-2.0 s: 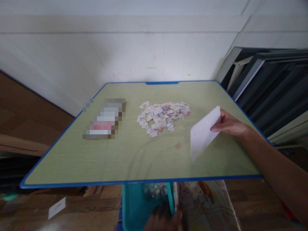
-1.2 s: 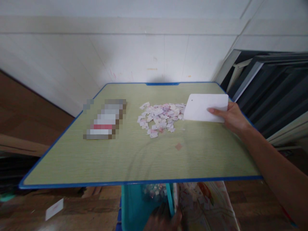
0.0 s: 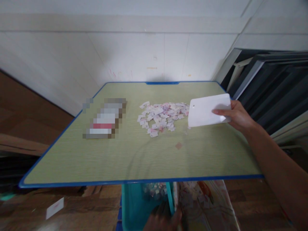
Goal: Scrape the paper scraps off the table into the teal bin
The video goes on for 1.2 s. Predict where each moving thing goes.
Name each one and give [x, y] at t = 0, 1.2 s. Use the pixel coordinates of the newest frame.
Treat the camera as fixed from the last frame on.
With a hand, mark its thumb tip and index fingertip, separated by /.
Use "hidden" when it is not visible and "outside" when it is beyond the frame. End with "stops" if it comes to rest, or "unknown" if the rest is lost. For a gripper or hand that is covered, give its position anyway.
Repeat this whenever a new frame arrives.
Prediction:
white plastic scraper card: [209, 110] [210, 128]
tiny white paper scrap: [189, 128] [198, 156]
right hand: [214, 113]/[213, 109] [217, 126]/[211, 121]

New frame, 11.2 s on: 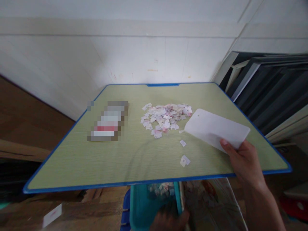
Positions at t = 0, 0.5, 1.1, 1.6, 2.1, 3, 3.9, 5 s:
white plastic scraper card: [217, 130] [216, 136] [214, 142] [218, 153] [219, 152] [218, 157] [220, 158] [213, 131]
small white paper scrap: [183, 143] [182, 143] [183, 155] [183, 161] [183, 161] [190, 177] [191, 177] hidden
small clump of white paper scraps: [185, 161] [185, 161] [185, 161] [185, 172] [193, 175] [198, 182] hidden hidden
right hand: [221, 141]/[221, 131] [222, 145]/[222, 136] [223, 150]/[222, 144] [225, 159]/[225, 152] [229, 156]/[226, 149] [230, 161]/[227, 154] [230, 161]/[228, 156] [219, 140]/[218, 132]

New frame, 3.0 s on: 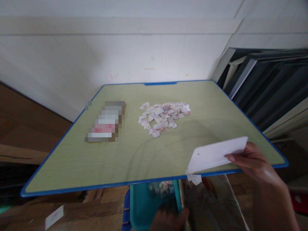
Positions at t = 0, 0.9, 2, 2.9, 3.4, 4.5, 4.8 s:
white plastic scraper card: [217, 155] [219, 155] [212, 129] [195, 131] [192, 133] [189, 138] [191, 133]
pink paper scrap: hidden hidden [162, 129] [162, 129] [162, 129] [161, 143] [160, 143]
right hand: [228, 157]/[225, 151] [229, 158]/[227, 153] [217, 137]/[216, 129] [201, 141]/[199, 137] [198, 143]/[195, 140] [198, 146]/[195, 145] [198, 144]/[195, 141]

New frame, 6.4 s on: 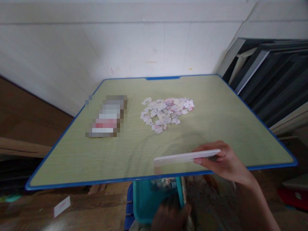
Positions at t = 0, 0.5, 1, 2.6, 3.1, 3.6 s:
white plastic scraper card: [187, 158] [187, 164] [187, 159] [225, 89] [208, 99] [209, 98]
right hand: [197, 162]/[192, 159] [198, 167]/[192, 164] [198, 165]/[194, 163] [231, 99]/[230, 94] [217, 101]/[213, 99] [216, 102]/[213, 97]

